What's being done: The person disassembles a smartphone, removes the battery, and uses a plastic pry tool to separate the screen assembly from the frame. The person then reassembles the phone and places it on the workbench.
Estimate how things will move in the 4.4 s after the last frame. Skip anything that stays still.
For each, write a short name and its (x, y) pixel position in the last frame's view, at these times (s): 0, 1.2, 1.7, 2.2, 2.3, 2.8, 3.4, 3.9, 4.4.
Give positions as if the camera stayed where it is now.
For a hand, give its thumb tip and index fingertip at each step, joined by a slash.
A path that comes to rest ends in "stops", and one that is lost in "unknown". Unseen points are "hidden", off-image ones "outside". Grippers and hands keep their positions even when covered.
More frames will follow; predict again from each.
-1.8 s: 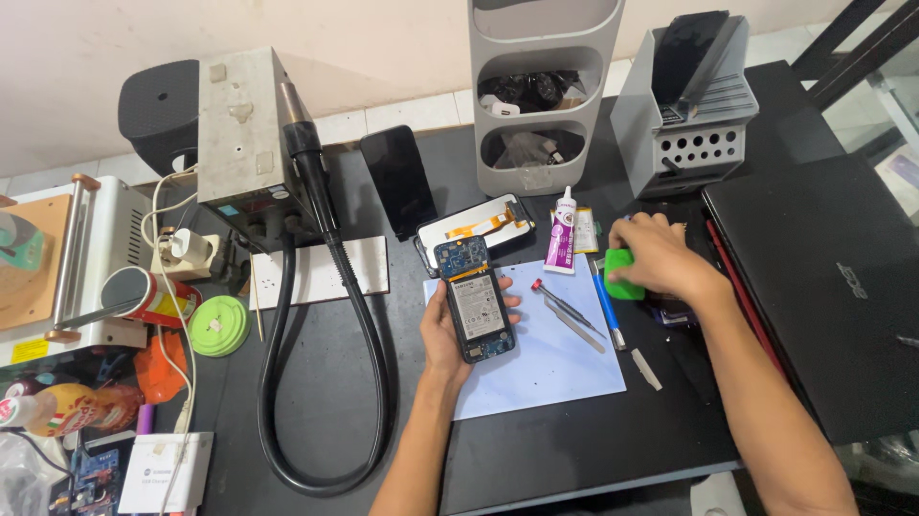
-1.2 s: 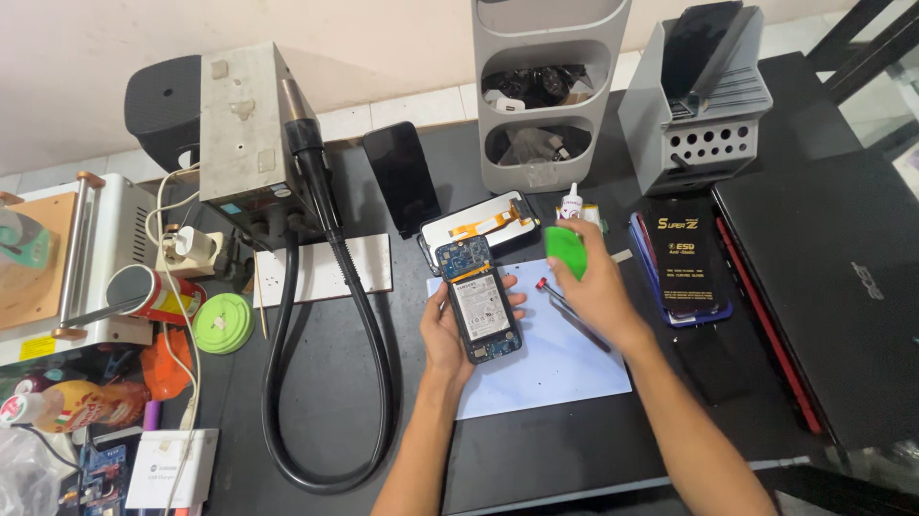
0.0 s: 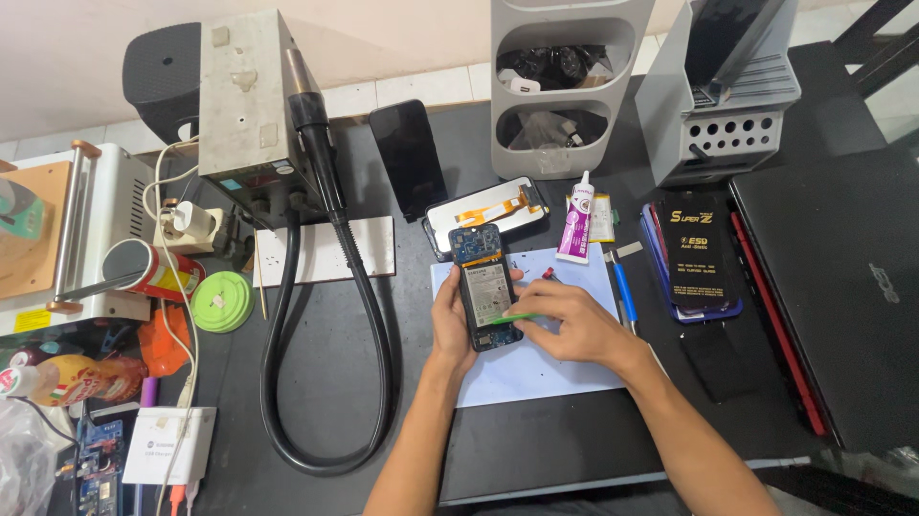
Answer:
opened smartphone frame: (485, 287) (467, 280) (478, 283) (486, 286) (486, 287) (480, 284) (482, 287) (448, 276) (452, 276)
green plastic pry tool: (514, 318) (487, 336) (505, 333) (528, 319) (515, 330) (507, 334) (532, 325) (525, 244) (484, 247)
silver phone battery: (488, 292) (470, 284) (482, 288) (489, 291) (490, 292) (484, 289) (502, 287) (509, 209) (474, 211)
left hand: (453, 268)/(506, 264) (429, 263)/(478, 249) (450, 278)/(505, 266) (474, 275)/(514, 268) (474, 277)/(502, 263) (441, 261)/(503, 261) (453, 265)/(497, 257) (404, 260)/(459, 244) (407, 261)/(468, 245)
right hand: (521, 329)/(509, 315) (509, 349)/(486, 325) (523, 342)/(516, 323) (535, 323)/(530, 309) (530, 334)/(520, 321) (527, 342)/(502, 319) (540, 329)/(520, 302) (548, 246)/(525, 216) (497, 246)/(475, 217)

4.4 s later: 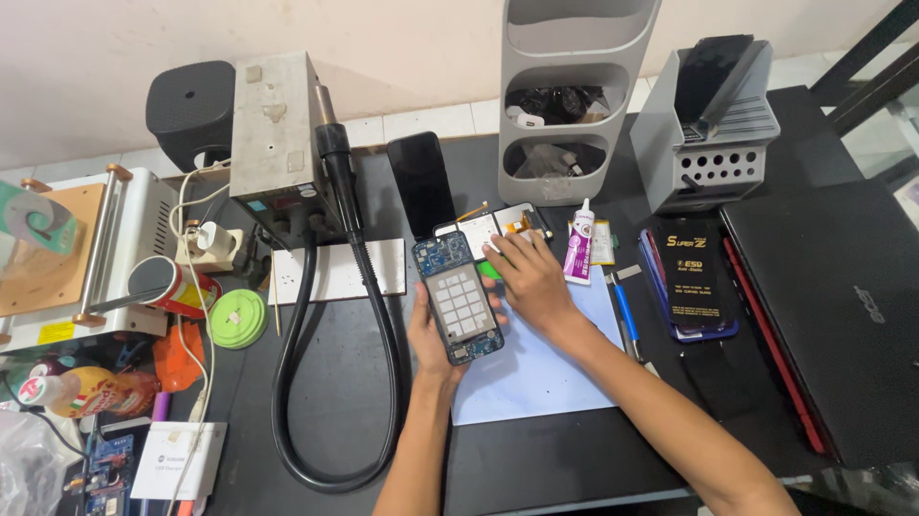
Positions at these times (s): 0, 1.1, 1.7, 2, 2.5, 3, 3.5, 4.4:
opened smartphone frame: (458, 298) (501, 317) (518, 317) (522, 339) (511, 355) (525, 347) stops
green plastic pry tool: (490, 269) (633, 298) stops
small red-capped screwdriver: (577, 314) (577, 314) (577, 314) (577, 314) (586, 303) (580, 304) (571, 290) (574, 298)
left hand: (415, 283)/(474, 269) (475, 288)/(528, 293) (470, 286)/(468, 276) (491, 335)/(490, 323) (479, 346)/(478, 323) (493, 339)/(486, 321) (521, 381)/(500, 337) (555, 375)/(554, 343)
right hand: (502, 270)/(480, 242) (539, 308)/(544, 283) (536, 319)/(529, 295) (545, 317)/(542, 306) (570, 300)/(580, 297) (559, 313)/(569, 310) (572, 313)/(575, 305) (598, 333)/(591, 315)

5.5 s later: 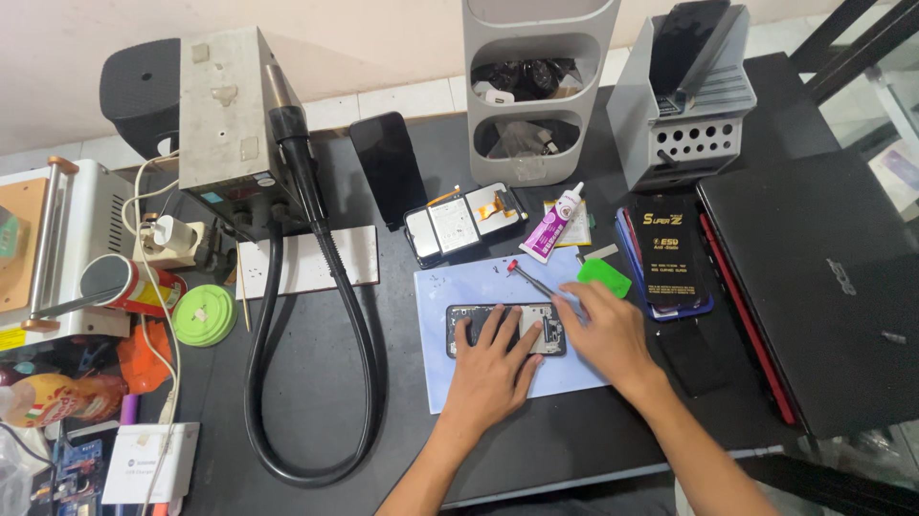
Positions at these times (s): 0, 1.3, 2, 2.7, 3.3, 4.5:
green plastic pry tool: (605, 278) (603, 265) (607, 248) stops
metal tweezers: (589, 315) (603, 292) (590, 303) (576, 314) (575, 286) hidden
small red-capped screwdriver: (538, 285) (598, 286) (586, 263) stops
black Super Z screen protector pack: (668, 252) (668, 252) (650, 241) stops
left hand: (539, 358)/(537, 325) (539, 360)/(539, 325) (541, 360)/(541, 325) (540, 358)/(539, 324) (542, 338)/(539, 304) (541, 341)/(539, 310)
right hand: (560, 303)/(565, 289) (595, 297)/(609, 294) (577, 274)/(584, 260) (577, 317)/(571, 304) (566, 278)/(558, 267) (577, 292)/(570, 283)

